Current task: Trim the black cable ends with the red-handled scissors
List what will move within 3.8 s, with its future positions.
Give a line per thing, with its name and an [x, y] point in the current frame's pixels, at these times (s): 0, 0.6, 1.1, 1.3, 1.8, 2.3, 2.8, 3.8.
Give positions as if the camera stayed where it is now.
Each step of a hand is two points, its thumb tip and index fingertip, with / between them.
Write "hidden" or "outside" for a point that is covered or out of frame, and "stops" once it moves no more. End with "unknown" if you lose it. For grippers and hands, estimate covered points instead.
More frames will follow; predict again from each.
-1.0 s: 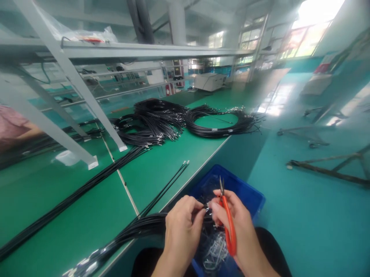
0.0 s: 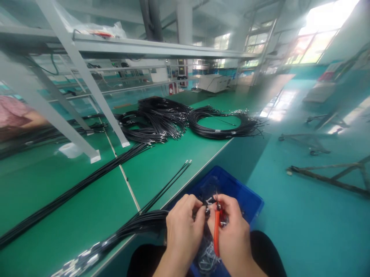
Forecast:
red-handled scissors: [217, 225] [233, 235] [229, 232] [229, 231] [232, 222] [214, 215] [214, 214] [205, 219]
black cable with stripped end: [206, 208] [197, 199] [197, 204] [197, 203] [199, 200] [197, 206] [196, 205] [197, 202]
left hand: [201, 207]/[203, 215] [196, 201]/[196, 203] [197, 204]/[198, 208] [197, 204]/[198, 209] [197, 205]/[198, 207] [199, 207]/[197, 211] [196, 206]/[196, 211] [196, 206]/[198, 211]
right hand: [214, 210]/[216, 199] [220, 238]/[208, 227] [212, 230]/[203, 224] [210, 230]/[204, 224] [212, 216]/[214, 201] [200, 202]/[207, 191] [199, 204]/[205, 192] [203, 208]/[206, 195]

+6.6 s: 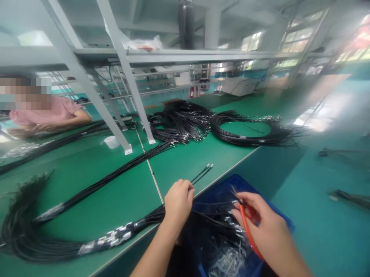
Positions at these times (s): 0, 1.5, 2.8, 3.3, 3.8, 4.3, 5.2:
red-handled scissors: [246, 223] [263, 225] [249, 224] [246, 221] [246, 217] [237, 221] [242, 247]
black cable with stripped end: [198, 180] [236, 216] [227, 212] [226, 207] [224, 208] [223, 204] [217, 199]
left hand: [196, 194]/[197, 195] [233, 219]/[239, 226] [228, 209]/[227, 214] [223, 212]/[228, 211] [229, 215]/[226, 221] [227, 212]/[225, 218] [220, 203]/[221, 203]
right hand: [235, 209]/[237, 198] [245, 207]/[253, 199] [236, 209]/[238, 203] [235, 205]/[235, 200] [229, 199]/[237, 191] [229, 207]/[236, 194] [222, 239]/[224, 228]

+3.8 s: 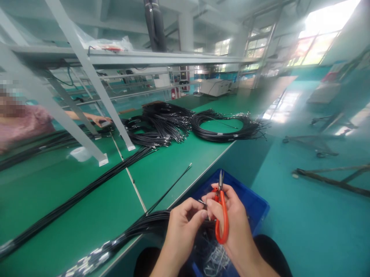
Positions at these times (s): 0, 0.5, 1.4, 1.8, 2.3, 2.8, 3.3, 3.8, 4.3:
red-handled scissors: [221, 209] [215, 215] [220, 239] [221, 236] [222, 235] [228, 238] [225, 237] [233, 219] [231, 215]
black cable with stripped end: [203, 205] [203, 202] [196, 198] [201, 200] [203, 201] [202, 200] [204, 201] [207, 204] [210, 205]
left hand: [207, 211]/[206, 218] [206, 208]/[205, 214] [198, 201]/[200, 201] [203, 204]/[204, 206] [204, 205]/[207, 207] [203, 204]/[204, 205] [203, 205]/[206, 207] [206, 205]/[204, 211] [206, 209]/[209, 216]
right hand: [206, 196]/[213, 186] [208, 203]/[213, 190] [202, 237]/[205, 224] [199, 226]/[201, 220] [202, 226]/[205, 220] [206, 231]/[209, 227] [204, 229]/[208, 227] [215, 206]/[222, 195] [212, 201]/[219, 193]

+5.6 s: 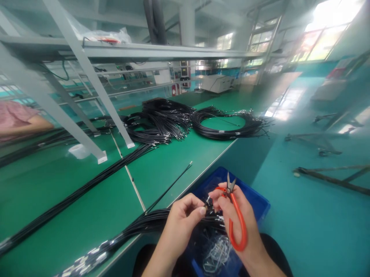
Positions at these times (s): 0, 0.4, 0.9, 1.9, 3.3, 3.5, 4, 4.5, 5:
red-handled scissors: [234, 212] [225, 217] [218, 230] [229, 228] [217, 216] [216, 212] [217, 213] [220, 217] [227, 230]
black cable with stripped end: [206, 205] [208, 205] [203, 200] [196, 206] [198, 207] [198, 207] [197, 206] [195, 202] [193, 201]
left hand: [207, 207]/[204, 215] [208, 207]/[205, 216] [202, 202]/[201, 209] [195, 205]/[198, 210] [199, 209]/[200, 218] [199, 207]/[200, 218] [197, 207]/[198, 219] [194, 204]/[196, 213] [192, 202]/[194, 213]
right hand: [216, 195]/[220, 186] [211, 199]/[219, 188] [214, 216]/[213, 206] [212, 233]/[204, 224] [197, 207]/[205, 192] [201, 203]/[205, 191] [200, 204]/[205, 191] [201, 203]/[208, 191] [213, 234]/[202, 221]

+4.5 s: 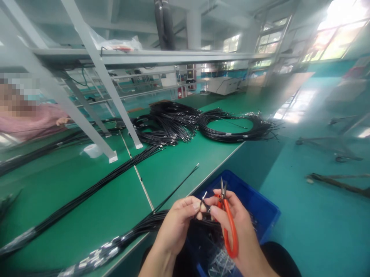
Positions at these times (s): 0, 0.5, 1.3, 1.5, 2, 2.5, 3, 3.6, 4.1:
red-handled scissors: [228, 219] [237, 232] [230, 228] [232, 230] [242, 240] [241, 239] [238, 234] [241, 228] [233, 218]
black cable with stripped end: [203, 202] [201, 201] [201, 203] [202, 203] [208, 204] [210, 203] [210, 204] [210, 203] [214, 206]
left hand: [202, 204]/[205, 214] [201, 203]/[202, 214] [202, 204]/[204, 214] [202, 205]/[204, 214] [208, 209]/[206, 211] [207, 208]/[207, 213] [208, 208]/[207, 212] [206, 208]/[207, 212] [209, 209]/[212, 219]
right hand: [210, 204]/[216, 192] [222, 235]/[211, 222] [217, 227]/[208, 223] [215, 230]/[210, 227] [233, 255]/[221, 237] [230, 248]/[220, 234] [228, 233]/[217, 228] [217, 229]/[222, 216] [214, 203]/[225, 193]

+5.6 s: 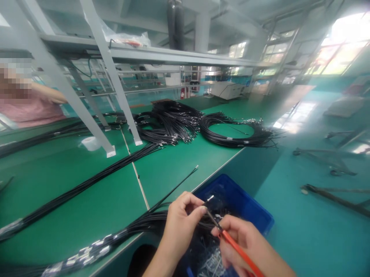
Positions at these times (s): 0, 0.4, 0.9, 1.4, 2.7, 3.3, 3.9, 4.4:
red-handled scissors: [234, 246] [256, 226] [243, 220] [237, 222] [223, 217] [229, 213] [219, 222] [219, 228]
black cable with stripped end: [182, 182] [193, 171] [217, 207] [218, 218] [204, 208] [208, 209] [209, 205] [202, 201]
left hand: [207, 212]/[208, 215] [194, 173]/[194, 171] [210, 212]/[211, 217] [211, 220]/[214, 228] [199, 207]/[206, 205] [207, 213]/[207, 219] [208, 211]/[207, 217] [202, 205]/[201, 211]
right hand: [216, 238]/[215, 230] [237, 207]/[239, 198] [224, 204]/[231, 193] [220, 206]/[228, 196] [213, 203]/[215, 198] [214, 200]/[218, 191] [213, 207]/[219, 193] [213, 217]/[217, 203]

